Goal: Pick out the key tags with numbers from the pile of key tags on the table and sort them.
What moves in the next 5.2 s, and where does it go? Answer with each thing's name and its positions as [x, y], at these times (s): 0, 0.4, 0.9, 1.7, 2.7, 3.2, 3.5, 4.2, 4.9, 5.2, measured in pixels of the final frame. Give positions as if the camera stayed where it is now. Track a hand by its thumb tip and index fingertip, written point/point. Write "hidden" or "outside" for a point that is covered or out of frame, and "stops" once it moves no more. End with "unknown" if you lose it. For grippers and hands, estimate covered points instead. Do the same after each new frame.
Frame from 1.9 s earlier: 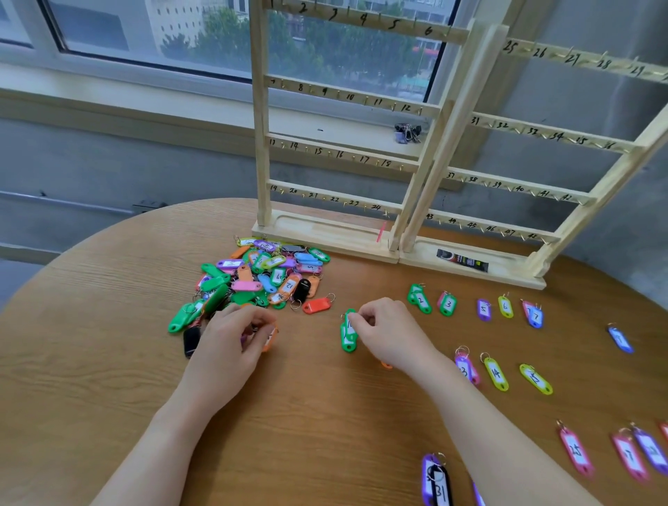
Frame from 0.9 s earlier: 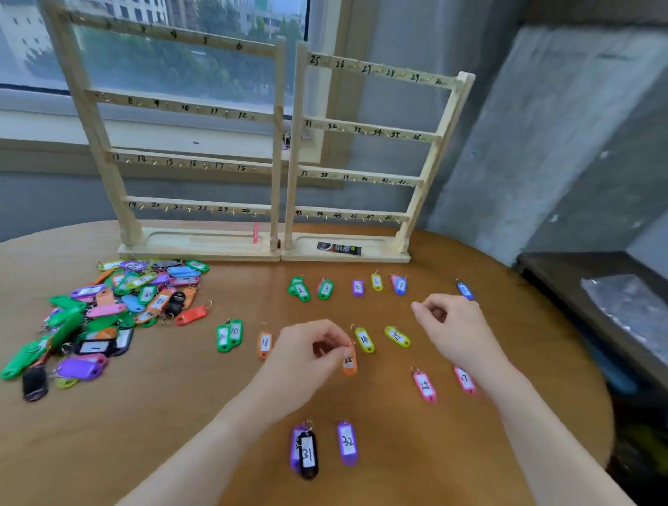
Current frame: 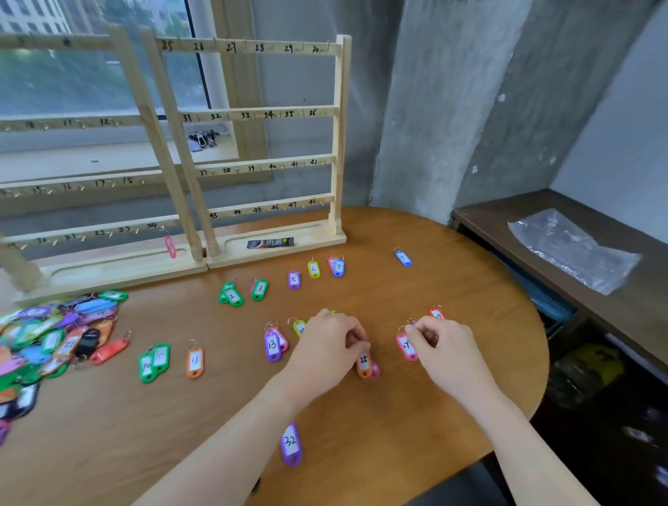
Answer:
red key tag 4: [110, 351] [110, 351] [110, 351] [104, 351] [116, 333] [190, 348] [199, 353] [251, 333] [279, 281] [276, 286]
pink key tag 27: hidden hidden hidden hidden hidden hidden hidden [14, 412] [109, 350] [153, 334]
left hand: [370, 341]/[369, 344] [330, 341]/[328, 336] [108, 404]/[104, 395] [34, 388]/outside [25, 401]/[25, 387] [34, 399]/[34, 391] [33, 393]/[25, 406] [48, 396]/[4, 433] [94, 359]/[108, 346] [143, 336]/[138, 341]
right hand: [410, 326]/[423, 353] [380, 321]/[393, 346] [242, 331]/[261, 351] [104, 341]/[106, 341] [132, 325]/[104, 336] [193, 344]/[189, 342] [204, 342]/[193, 347] [252, 320]/[244, 324] [278, 269]/[273, 270] [271, 273]/[266, 276]

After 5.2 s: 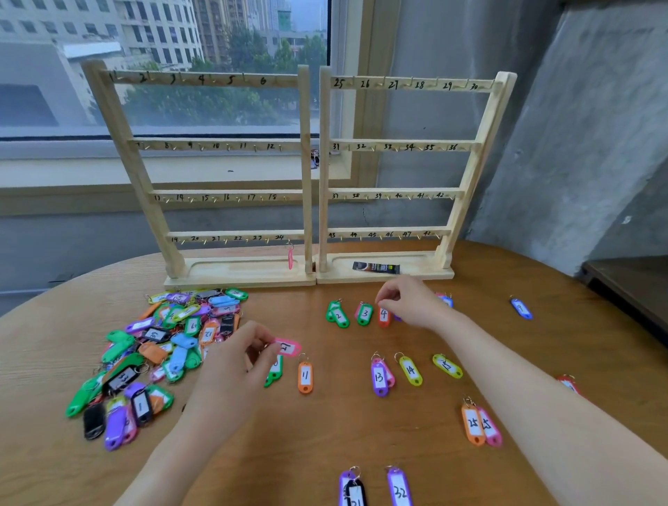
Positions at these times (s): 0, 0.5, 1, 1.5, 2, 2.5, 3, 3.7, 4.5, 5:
pink key tag 27: [287, 347] [308, 348] [316, 349] [331, 413] [423, 414] [512, 415] [520, 414] [516, 411] stops
left hand: [277, 346]/[276, 351] [296, 333]/[308, 337] [305, 334]/[315, 339] [320, 400]/[328, 401] [416, 398]/[424, 402] [503, 399]/[515, 404] [524, 397]/[530, 399] [379, 369]/[388, 370] [191, 406]/[193, 402] [184, 402]/[193, 402]
right hand: [381, 301]/[375, 303] [377, 299]/[374, 302] [385, 303]/[381, 308] [413, 402]/[408, 412] [502, 441]/[494, 447] [578, 468]/[570, 474] [586, 465]/[577, 467] [495, 419]/[490, 434] [270, 378]/[267, 385] [218, 377]/[217, 371]

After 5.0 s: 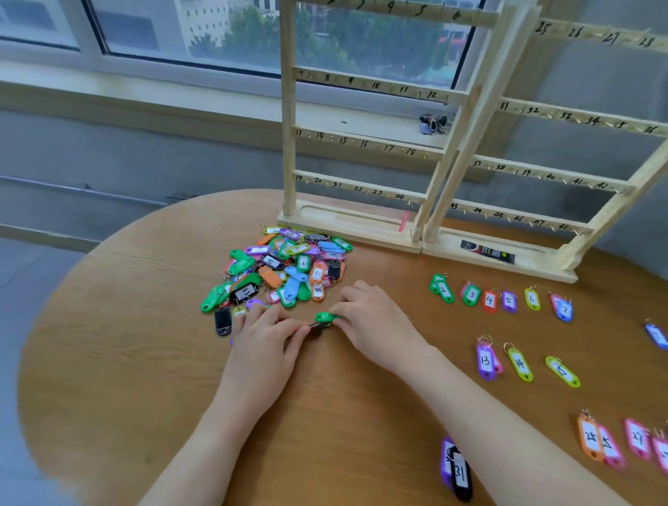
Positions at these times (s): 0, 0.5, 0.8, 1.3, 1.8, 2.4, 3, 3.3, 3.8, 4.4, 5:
green key tag 17: [326, 318] [344, 297] [359, 309] [407, 348] [487, 382] [533, 361] [525, 358] [550, 384] [570, 424] [626, 376] [636, 378]
black key tag 1: [314, 328] [311, 333] [315, 338] [318, 346] [345, 342] [397, 265] [398, 272] stops
left hand: [305, 327]/[305, 330] [301, 332]/[307, 328] [313, 341]/[321, 334] [323, 349]/[323, 340] [349, 343]/[361, 332] [400, 256]/[398, 252] [403, 259]/[399, 257] [425, 262]/[427, 260] [445, 318]/[454, 318] [483, 383]/[494, 388] [480, 372]/[489, 376]
right hand: [331, 315]/[326, 310] [353, 302]/[342, 302] [371, 310]/[350, 307] [415, 345]/[408, 342] [494, 374]/[484, 372] [542, 356]/[546, 349] [533, 348]/[527, 340] [560, 371]/[550, 364] [579, 410]/[573, 406] [633, 363]/[620, 360] [643, 358]/[621, 352]

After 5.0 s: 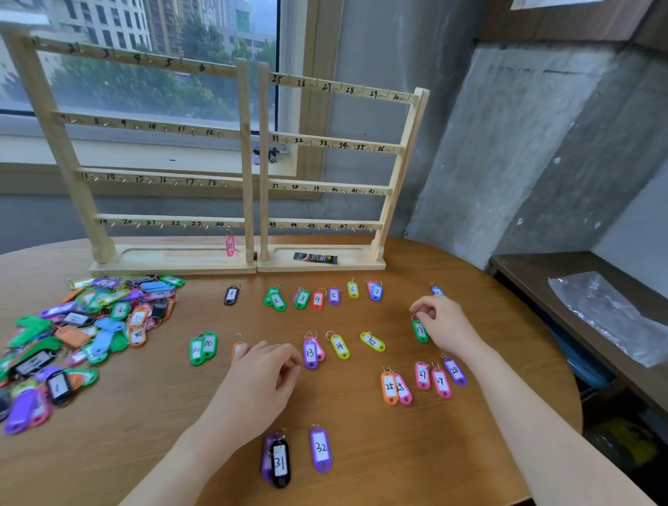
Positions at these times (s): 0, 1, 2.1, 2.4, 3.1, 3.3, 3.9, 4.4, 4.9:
black key tag 1: [60, 388] [60, 388] [97, 352] [122, 344] [200, 316] [218, 299] [229, 297] stops
purple key tag 26: [21, 411] [21, 411] [1, 402] outside [141, 325] [166, 315] [165, 310] [181, 326] [257, 377]
left hand: [295, 364]/[303, 365] outside/[3, 395] outside outside [139, 321]/[138, 323] [158, 318]/[155, 315] [155, 304]/[161, 312] [171, 318]/[172, 321] [250, 369]/[249, 374]
right hand: [421, 313]/[408, 313] [90, 370]/[87, 369] [100, 347]/[99, 371] [124, 347]/[111, 352] [204, 311]/[208, 330] [221, 292]/[222, 306] [230, 281]/[240, 294] [281, 316]/[290, 335] [393, 399]/[397, 425]

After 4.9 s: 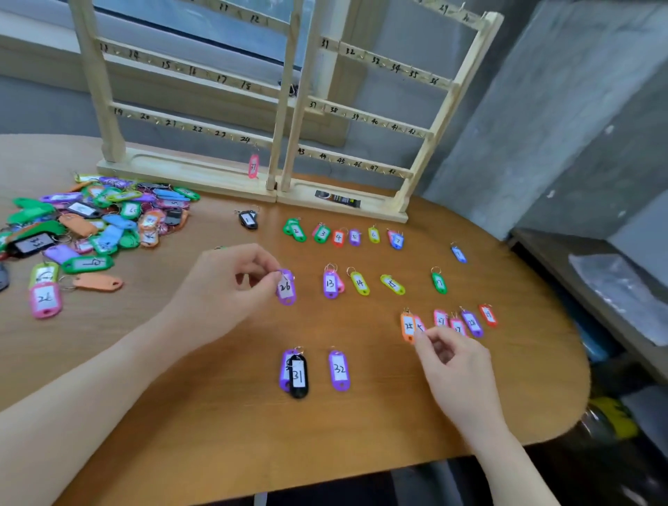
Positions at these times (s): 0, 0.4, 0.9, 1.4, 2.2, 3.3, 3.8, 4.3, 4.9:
purple key tag 26: [285, 287] [341, 316] [441, 317] [428, 324] stops
orange key tag 12: hidden hidden hidden hidden hidden [156, 211] [163, 221] [166, 220] [206, 206]
left hand: [277, 278]/[278, 281] [340, 302]/[336, 310] [443, 299]/[438, 307] [433, 299]/[429, 304] [166, 254]/[166, 260] [106, 218]/[110, 229] [111, 233]/[106, 235] [92, 188]/[102, 214] [160, 217]/[167, 218]
right hand: [418, 334]/[420, 359] [441, 366]/[440, 383] [494, 351]/[495, 370] [485, 353]/[486, 371] [295, 275]/[305, 296] [145, 217]/[141, 216] [168, 221]/[154, 226] [169, 231]/[154, 222] [202, 190]/[212, 222]

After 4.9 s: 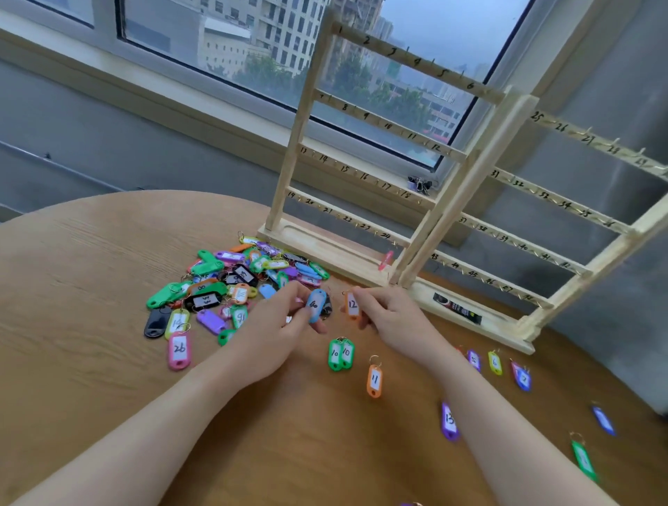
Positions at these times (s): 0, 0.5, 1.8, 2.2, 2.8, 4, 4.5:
orange key tag 12: [353, 305] [415, 374] [406, 393] [406, 393] [406, 393] hidden hidden
light blue key tag 40: [315, 306] [331, 326] outside outside outside stops
orange key tag 8: [253, 353] [253, 353] [253, 353] [253, 353] [253, 353] [275, 348] [307, 357]
left hand: [312, 306]/[318, 309] [327, 327]/[330, 339] [342, 484]/[346, 475] unknown
right hand: [354, 289]/[350, 318] [420, 357]/[417, 375] [420, 368]/[418, 384] [411, 374]/[409, 388] [409, 359]/[412, 380] [287, 344]/[288, 364] [315, 369]/[304, 368]

